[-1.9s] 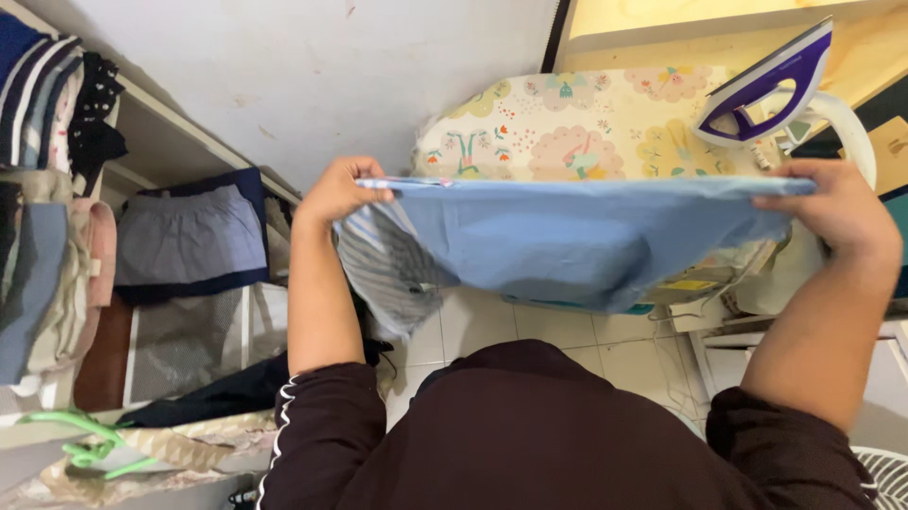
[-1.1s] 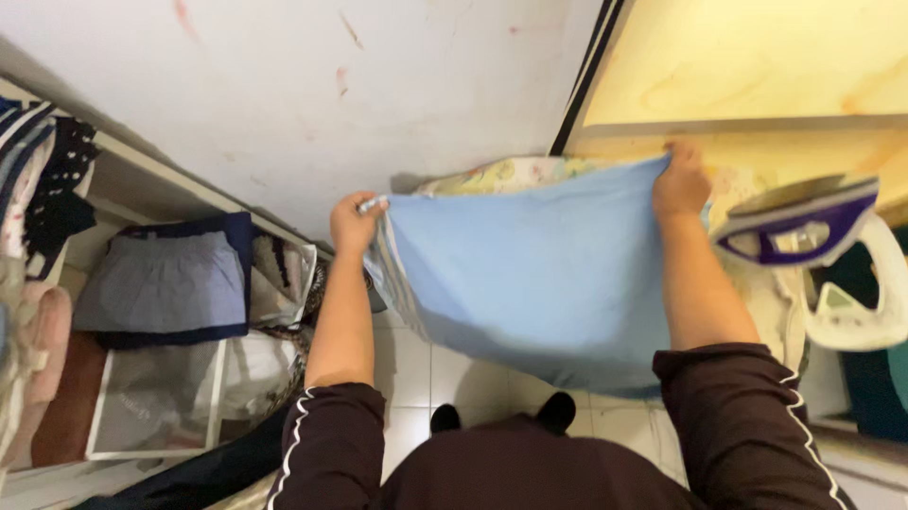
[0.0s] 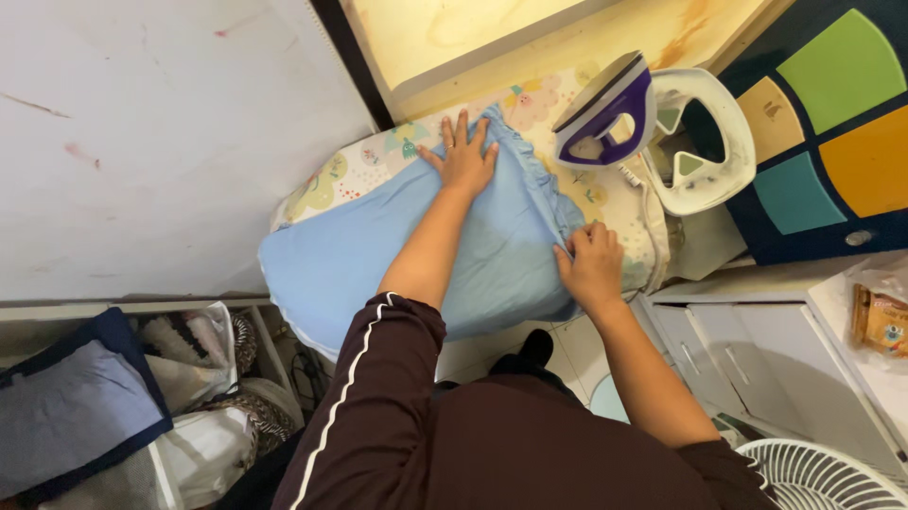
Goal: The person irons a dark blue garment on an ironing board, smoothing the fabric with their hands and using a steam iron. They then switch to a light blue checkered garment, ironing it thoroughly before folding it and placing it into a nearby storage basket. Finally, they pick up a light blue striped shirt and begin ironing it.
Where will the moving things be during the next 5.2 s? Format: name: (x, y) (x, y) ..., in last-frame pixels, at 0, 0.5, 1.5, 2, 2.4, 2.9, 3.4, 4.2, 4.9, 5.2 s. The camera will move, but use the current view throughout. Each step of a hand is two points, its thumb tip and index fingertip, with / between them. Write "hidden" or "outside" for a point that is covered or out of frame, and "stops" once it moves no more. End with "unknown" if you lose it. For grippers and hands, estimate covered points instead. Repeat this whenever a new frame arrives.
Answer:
light blue ruffled garment: (433, 248) (442, 244) (421, 257) (421, 257) (421, 257) (421, 257) (421, 257) (452, 232) stops
purple and white steam iron: (610, 120) (610, 120) (501, 298) (483, 198) (500, 149) (503, 149) (505, 272) (591, 240) (558, 176) (589, 216)
left hand: (496, 148)/(485, 122) (513, 153)/(483, 117) (399, 218)/(369, 191) (376, 192)/(364, 197) (370, 187)/(361, 193) (364, 189)/(356, 197) (368, 184)/(362, 181) (495, 104)/(486, 100) (476, 105)/(469, 101) (478, 98)/(471, 95)
right hand: (557, 250)/(572, 248) (591, 251)/(611, 238) (468, 295)/(491, 277) (445, 198)/(471, 180) (460, 133)/(490, 122) (465, 137)/(494, 122) (490, 280)/(497, 260) (565, 238)/(593, 223) (533, 177)/(559, 153) (562, 217)/(591, 199)

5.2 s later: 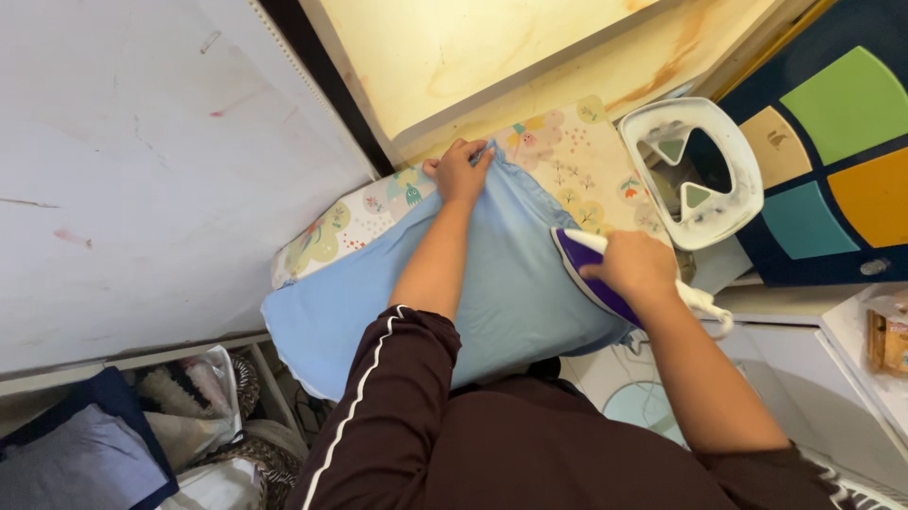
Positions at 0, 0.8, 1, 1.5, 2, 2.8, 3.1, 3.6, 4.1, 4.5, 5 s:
purple and white steam iron: (610, 275) (551, 218) (565, 318) (531, 277) (413, 293) (485, 201) (460, 277) (465, 329) (342, 265) (487, 210) (519, 360)
left hand: (493, 152)/(486, 148) (430, 207)/(420, 207) (433, 207)/(422, 205) (367, 277)/(347, 268) (312, 282)/(309, 286) (311, 280)/(308, 284) (312, 277)/(308, 279) (295, 288)/(284, 286) (271, 292)/(273, 298) (273, 294)/(270, 299) (263, 298)/(257, 303)
right hand: (582, 278)/(612, 258) (527, 224)/(550, 196) (545, 328)/(560, 303) (501, 276)/(531, 255) (394, 303)/(407, 276) (452, 204)/(477, 177) (444, 294)/(450, 261) (457, 337)/(450, 314) (326, 277)/(333, 249) (458, 215)/(479, 185) (517, 370)/(510, 358)

